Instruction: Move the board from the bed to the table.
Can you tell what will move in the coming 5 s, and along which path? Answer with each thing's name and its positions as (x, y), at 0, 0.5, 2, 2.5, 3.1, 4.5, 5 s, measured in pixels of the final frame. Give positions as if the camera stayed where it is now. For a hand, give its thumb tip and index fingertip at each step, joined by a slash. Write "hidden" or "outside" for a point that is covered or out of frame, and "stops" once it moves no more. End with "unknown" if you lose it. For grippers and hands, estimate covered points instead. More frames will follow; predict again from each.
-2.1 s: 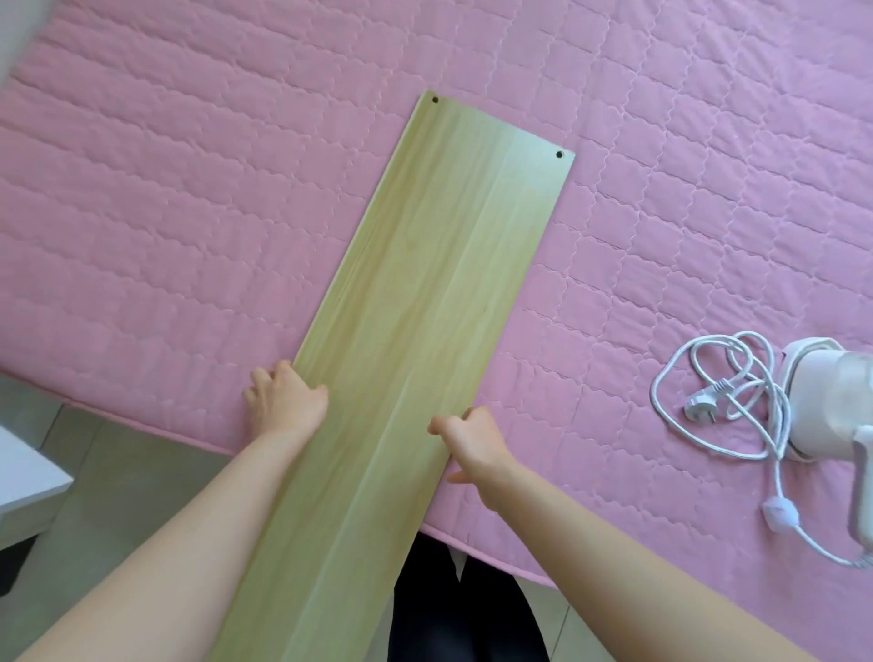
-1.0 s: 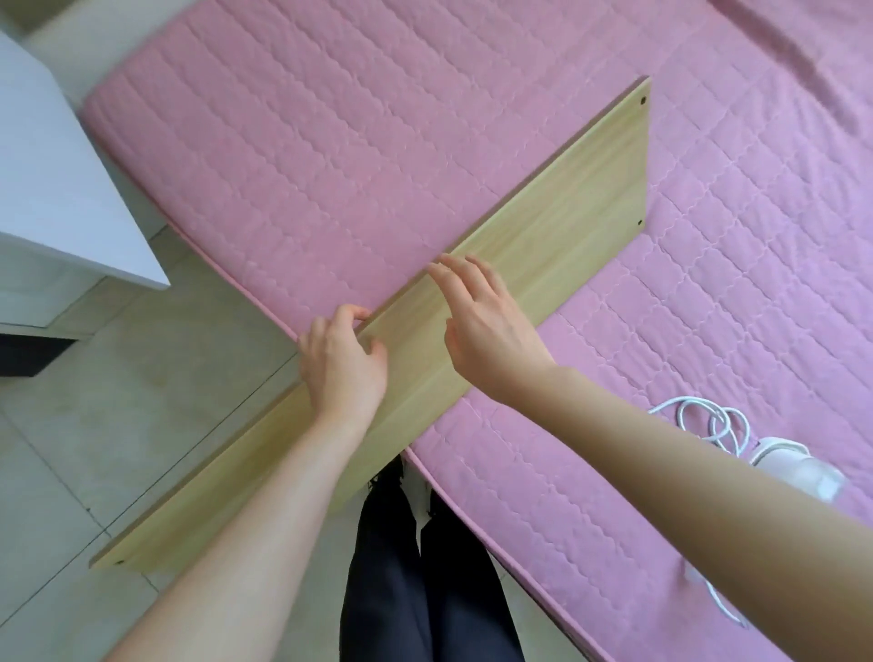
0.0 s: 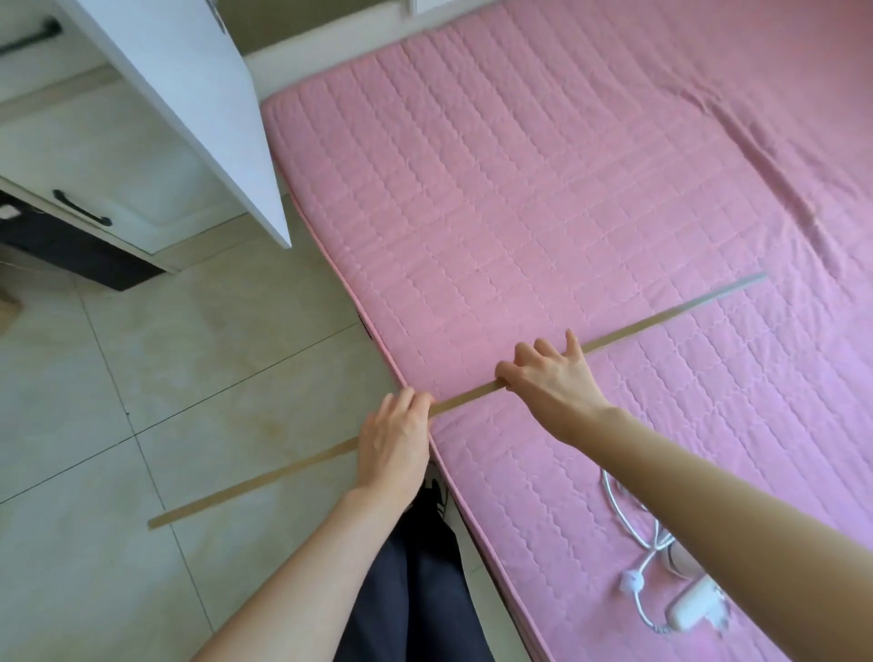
long wooden board: (464, 399) (376, 457) outside outside outside outside outside
left hand: (422, 421)/(429, 409) (302, 486)/(297, 472) outside unknown
right hand: (554, 400)/(525, 386) (459, 452)/(422, 443) outside outside outside outside outside

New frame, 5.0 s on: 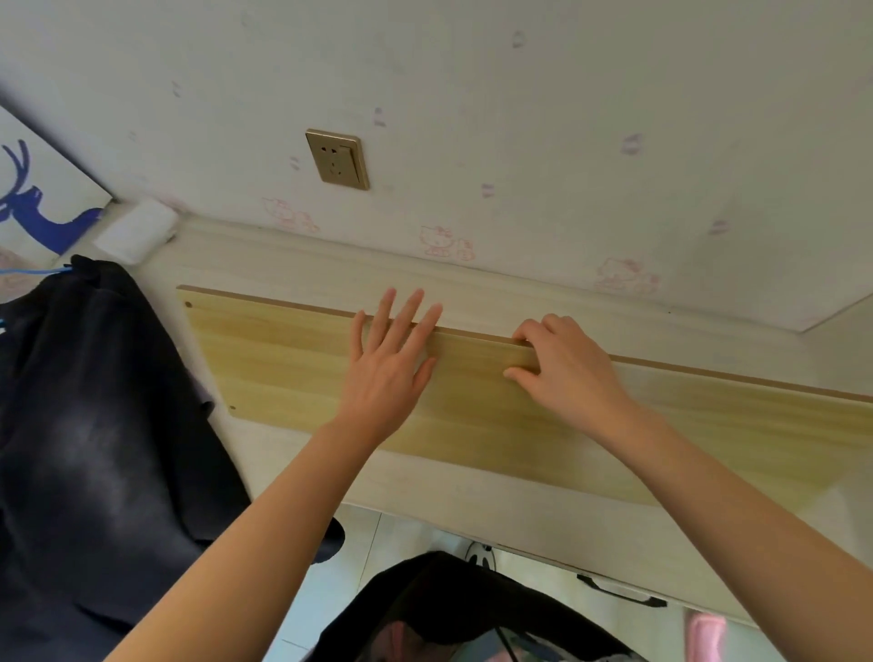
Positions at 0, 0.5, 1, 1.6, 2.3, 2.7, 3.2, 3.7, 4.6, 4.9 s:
long wooden board: (505, 412) (490, 414) (466, 410) (460, 411) (453, 408) (440, 384) (436, 367) (444, 374) (427, 390) (427, 390)
left hand: (430, 356)/(432, 308) (413, 394)/(406, 344) (380, 398)/(372, 362) (380, 401)/(372, 365) (366, 414)/(363, 381) (357, 395)/(355, 362) (358, 374)/(357, 342) (360, 383)/(352, 354) (413, 524)/(426, 488) (413, 598)/(431, 562)
right hand: (503, 364)/(512, 335) (485, 369)/(491, 337) (480, 380)/(489, 353) (486, 392)/(494, 368) (494, 452)/(511, 416) (480, 429)/(497, 392) (477, 415)/(496, 376) (488, 422)/(508, 381) (514, 566)/(534, 527) outside/(530, 638)

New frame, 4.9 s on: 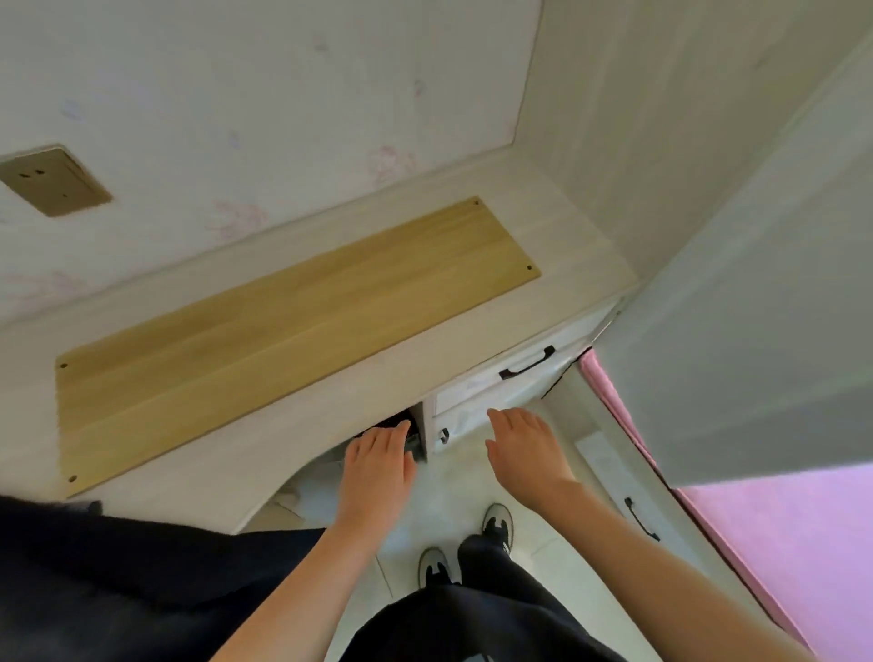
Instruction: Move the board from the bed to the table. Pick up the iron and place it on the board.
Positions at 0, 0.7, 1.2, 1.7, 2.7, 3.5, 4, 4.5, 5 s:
left hand: (408, 460)/(402, 430) (668, 591)/(669, 560) outside outside outside outside outside outside outside
right hand: (491, 436)/(491, 406) outside/(756, 635) outside outside outside outside outside outside outside

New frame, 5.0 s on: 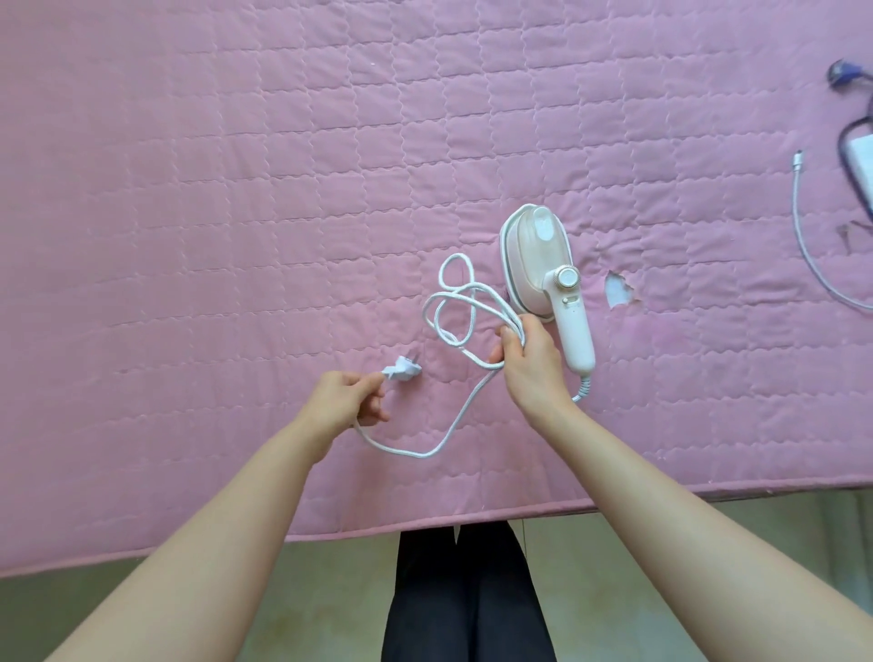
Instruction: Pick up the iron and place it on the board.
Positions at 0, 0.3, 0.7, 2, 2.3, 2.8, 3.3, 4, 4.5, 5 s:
small cream handheld iron: (551, 273) (551, 273) (551, 273) (547, 269) (552, 265) (561, 266) (567, 274) (568, 307) (482, 429) outside
white oval iron rest: (516, 266) (516, 266) (516, 266) (516, 266) (516, 266) (517, 267) (504, 290) (313, 372) outside outside
white power cord with plug: (450, 348) (444, 347) (450, 363) (492, 302) (490, 303) (495, 301) (472, 310) (229, 477) outside outside
left hand: (380, 376)/(382, 397) (401, 357)/(405, 375) (429, 308)/(450, 333) (525, 296)/(505, 284) (514, 294)/(504, 285) (521, 294)/(508, 290) (499, 301)/(485, 300) (270, 458)/(247, 465) outside unknown
right hand: (510, 330)/(499, 337) (507, 346)/(502, 362) (503, 389)/(498, 399) (554, 322)/(578, 325) (554, 315)/(586, 318) (573, 322)/(584, 316) (582, 335)/(598, 333) (599, 492)/(632, 495) unknown

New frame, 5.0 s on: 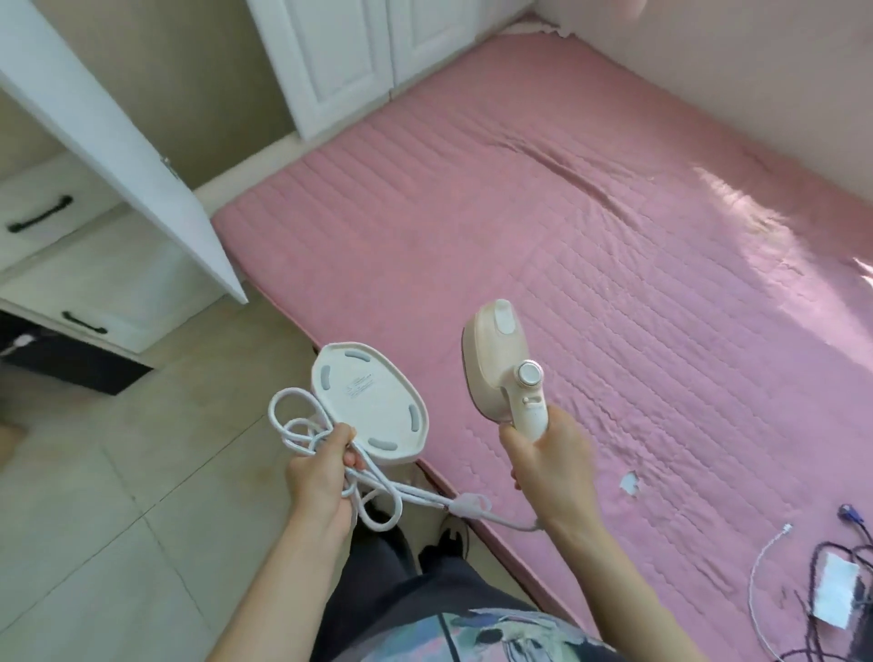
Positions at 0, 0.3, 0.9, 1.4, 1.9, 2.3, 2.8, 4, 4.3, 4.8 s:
small cream handheld iron: (507, 369) (381, 381) (7, 437) outside outside outside outside outside outside outside
white oval iron rest: (370, 403) (246, 446) outside outside outside outside outside outside outside outside
white power cord with plug: (331, 450) (217, 511) outside outside outside outside outside outside outside outside
left hand: (356, 435)/(345, 446) (245, 484)/(228, 499) outside outside outside outside outside outside outside outside
right hand: (509, 432)/(518, 434) (395, 447)/(410, 444) (37, 496)/(52, 497) outside outside outside outside outside outside outside

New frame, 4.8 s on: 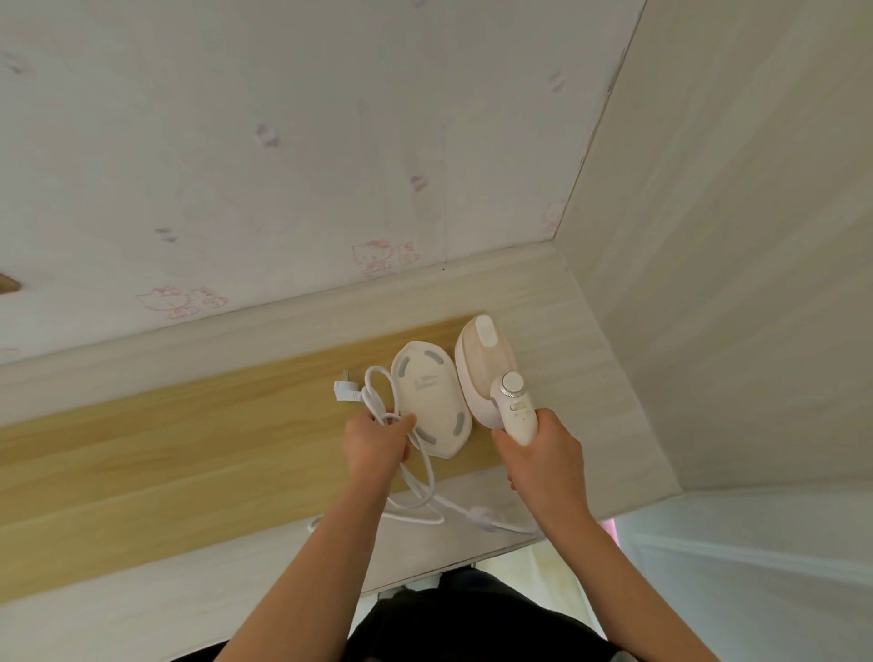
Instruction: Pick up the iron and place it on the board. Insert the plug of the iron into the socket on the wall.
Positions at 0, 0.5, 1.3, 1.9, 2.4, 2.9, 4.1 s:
small cream handheld iron: (494, 377) (435, 391) (430, 394) (427, 400) stops
white oval iron rest: (431, 397) (401, 404) stops
white power cord with plug: (389, 426) (310, 446) (271, 451) (225, 463) (256, 446) (124, 542) outside
left hand: (411, 417)/(403, 428) (332, 426)/(330, 438) (290, 429)/(289, 433) (228, 429)/(234, 431) (99, 424)/(140, 417) outside/(13, 387) outside
right hand: (497, 428)/(514, 433) (442, 441)/(460, 439) (429, 446)/(450, 445) (290, 462)/(285, 485) (362, 406)/(348, 417) (256, 449)/(257, 419) outside

